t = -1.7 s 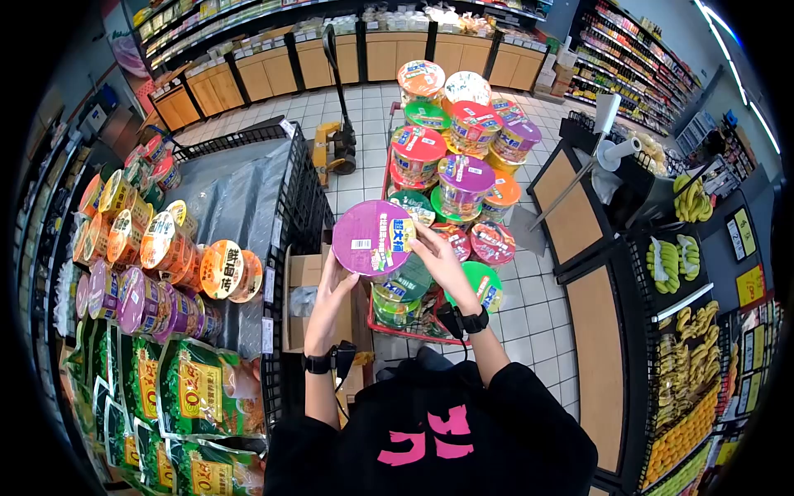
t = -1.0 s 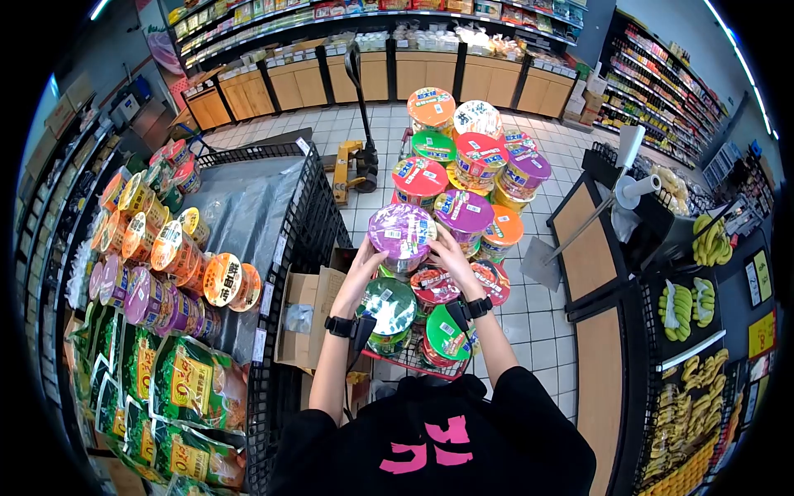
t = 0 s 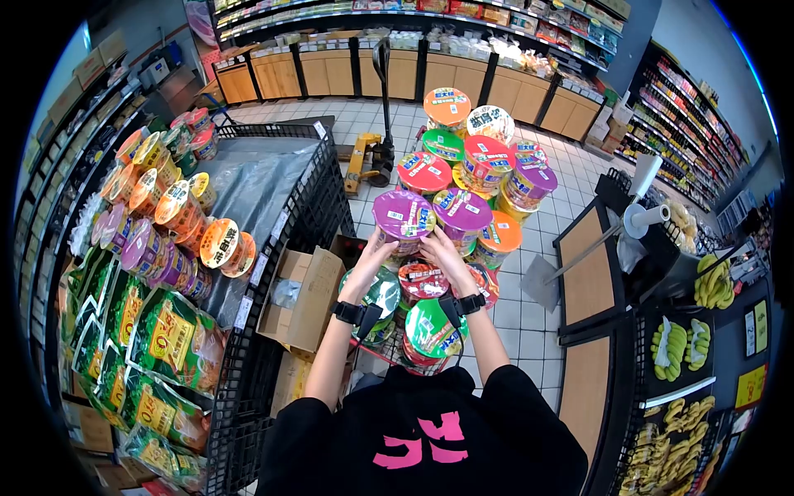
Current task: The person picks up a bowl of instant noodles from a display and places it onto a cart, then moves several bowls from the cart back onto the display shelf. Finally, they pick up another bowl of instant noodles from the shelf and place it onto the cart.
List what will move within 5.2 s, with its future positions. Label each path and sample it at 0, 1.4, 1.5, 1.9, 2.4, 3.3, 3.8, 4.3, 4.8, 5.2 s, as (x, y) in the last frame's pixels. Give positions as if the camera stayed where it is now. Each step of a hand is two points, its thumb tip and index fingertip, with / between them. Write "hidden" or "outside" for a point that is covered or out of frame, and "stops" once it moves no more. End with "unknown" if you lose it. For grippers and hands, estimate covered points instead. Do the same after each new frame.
orange and white noodle bowl: (221, 243) (221, 243) (221, 243) (221, 243) (221, 243) (218, 249) (209, 239) (226, 226) (332, 224) (415, 254)
left hand: (397, 240)/(382, 220) (295, 306)/(301, 291) (283, 312)/(290, 297) (236, 319)/(242, 306) unknown
right hand: (424, 233)/(427, 219) (370, 267)/(360, 254) (351, 269)/(342, 257) (282, 275)/(277, 265) (249, 260)/(249, 249) (231, 243)/(234, 227) (227, 238)/(236, 216) (243, 230)/(260, 203) (354, 242)/(385, 215) (439, 272)/(461, 244)

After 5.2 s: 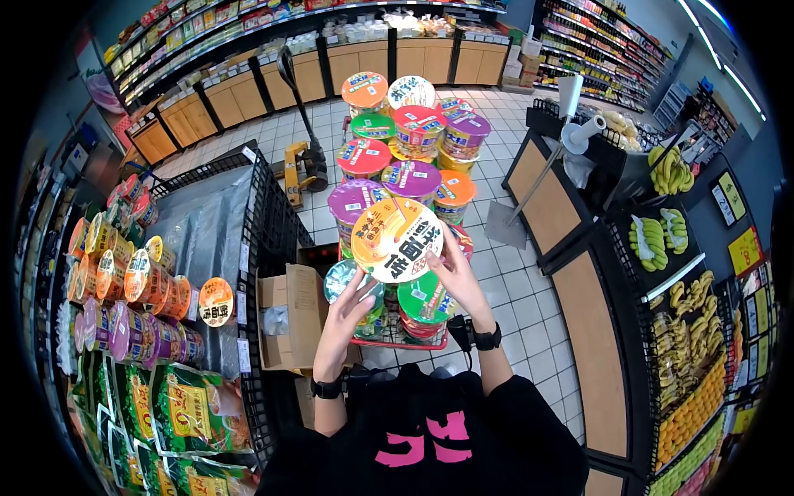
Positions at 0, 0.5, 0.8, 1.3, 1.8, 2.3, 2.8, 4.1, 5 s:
orange and white noodle bowl: (397, 241) (465, 246) (488, 246) (496, 211) (498, 185) (494, 168) (494, 171) (480, 179) (481, 180)
left hand: (373, 298)/(362, 264) (449, 294)/(432, 268) (477, 294)/(456, 267) (486, 250)/(466, 228) (496, 219)/(473, 202) (505, 196)/(476, 187) (511, 192)/(480, 189) (473, 207)/(457, 208) (488, 203)/(468, 211)
right hand: (426, 249)/(435, 216) (487, 255)/(488, 223) (507, 255)/(506, 224) (513, 221)/(514, 199) (516, 191)/(512, 173) (510, 167)/(501, 153) (508, 174)/(496, 160) (504, 190)/(488, 184) (500, 193)/(488, 181)

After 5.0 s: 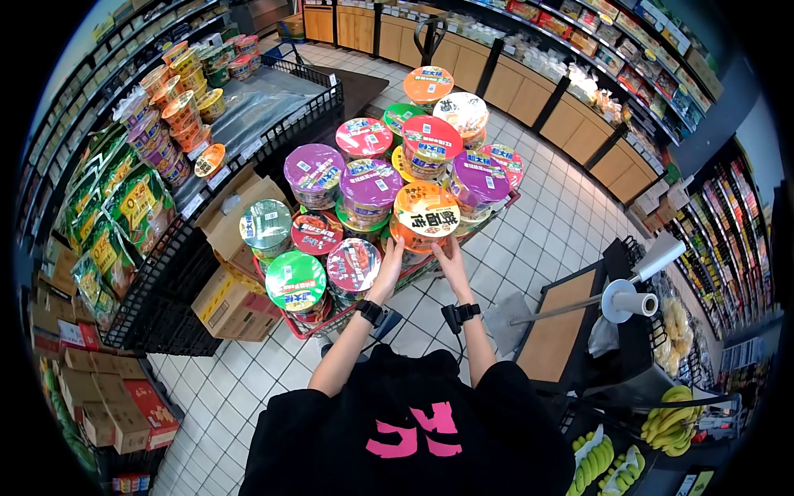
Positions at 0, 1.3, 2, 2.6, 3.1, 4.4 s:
left hand: (401, 234)/(393, 231) (232, 372)/(243, 363) (186, 406)/(192, 396) (178, 371)/(185, 364) (161, 303)/(168, 298) (192, 161)/(199, 161)
right hand: (432, 241)/(446, 225) (314, 311)/(314, 308) (219, 350)/(221, 344) (196, 311)/(199, 308) (189, 254)/(192, 250) (221, 143)/(224, 145)

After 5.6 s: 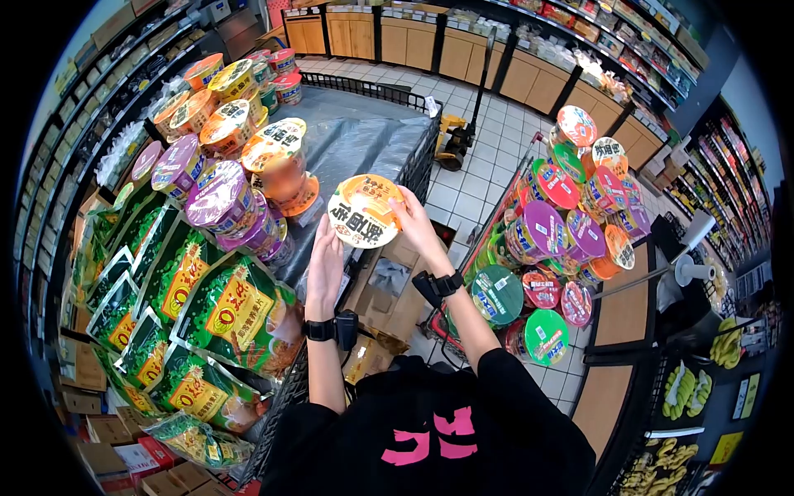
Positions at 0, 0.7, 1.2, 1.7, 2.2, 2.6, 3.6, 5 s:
orange and white noodle bowl: (366, 212) (484, 247) (552, 275) (567, 286) (563, 282) (564, 279) (565, 282) (570, 288)
left hand: (330, 229)/(331, 211) (471, 273)/(463, 234) (552, 300)/(549, 265) (568, 300)/(555, 279) (564, 289)/(550, 270) (567, 293)/(551, 271) (565, 315)/(553, 292) (491, 439)/(490, 425)
right hand: (391, 197)/(391, 185) (513, 247)/(520, 230) (577, 280)/(580, 262) (593, 285)/(590, 274) (592, 281)/(588, 270) (588, 277)/(586, 262) (589, 298)/(584, 284) (581, 423)/(579, 413)

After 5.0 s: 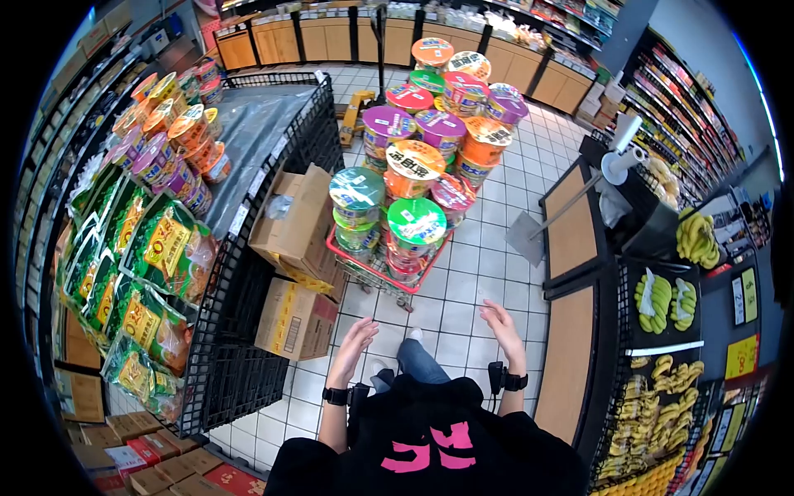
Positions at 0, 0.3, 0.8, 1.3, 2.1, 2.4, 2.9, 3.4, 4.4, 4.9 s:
left hand: (367, 326)/(372, 317) (400, 314)/(400, 304) (501, 262)/(500, 256) (520, 226)/(516, 224) (548, 125)/(544, 122) (568, 98)/(562, 95) (552, 71)/(548, 69) (520, 56)/(515, 56) (446, 41)/(439, 43) (390, 27)/(383, 29)
right hand: (485, 309)/(484, 301) (509, 299)/(503, 291) (590, 269)/(585, 263) (600, 235)/(592, 231) (573, 121)/(566, 120) (560, 81)/(553, 81) (564, 64)/(558, 65) (535, 49)/(530, 51) (428, 25)/(423, 28) (372, 20)/(366, 25)

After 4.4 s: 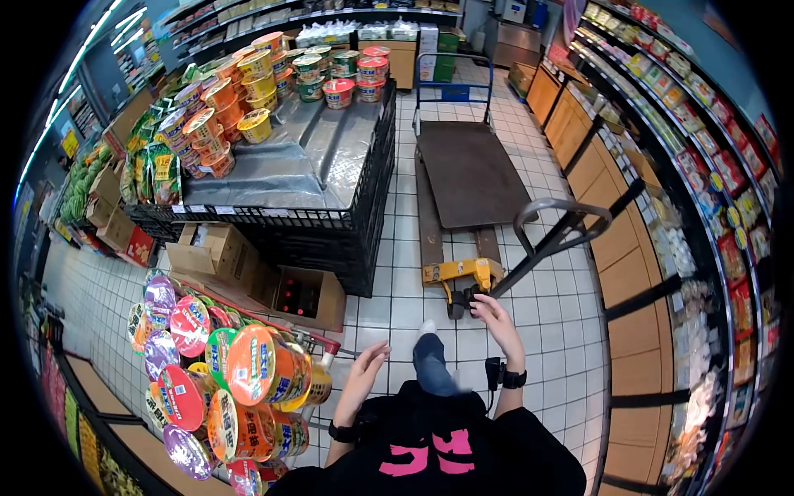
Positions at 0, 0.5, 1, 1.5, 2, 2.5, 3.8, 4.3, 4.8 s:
red instant noodle bowl: (339, 92) (339, 92) (339, 92) (339, 92) (339, 92) (339, 92) (342, 94) (330, 114) (324, 139)
left hand: (383, 354)/(386, 340) (389, 224)/(388, 216) (364, 180)/(363, 177) (347, 125)/(348, 124) (342, 110)/(342, 112) (347, 103)/(345, 104) (339, 83)/(333, 87) (325, 98)/(320, 104) (315, 128)/(307, 133)
right hand: (478, 303)/(474, 294) (448, 187)/(444, 184) (432, 148)/(429, 148) (424, 111)/(422, 112) (406, 96)/(404, 98) (381, 84)/(378, 87) (350, 79)/(348, 77) (341, 95)/(335, 94) (335, 116)/(328, 115)

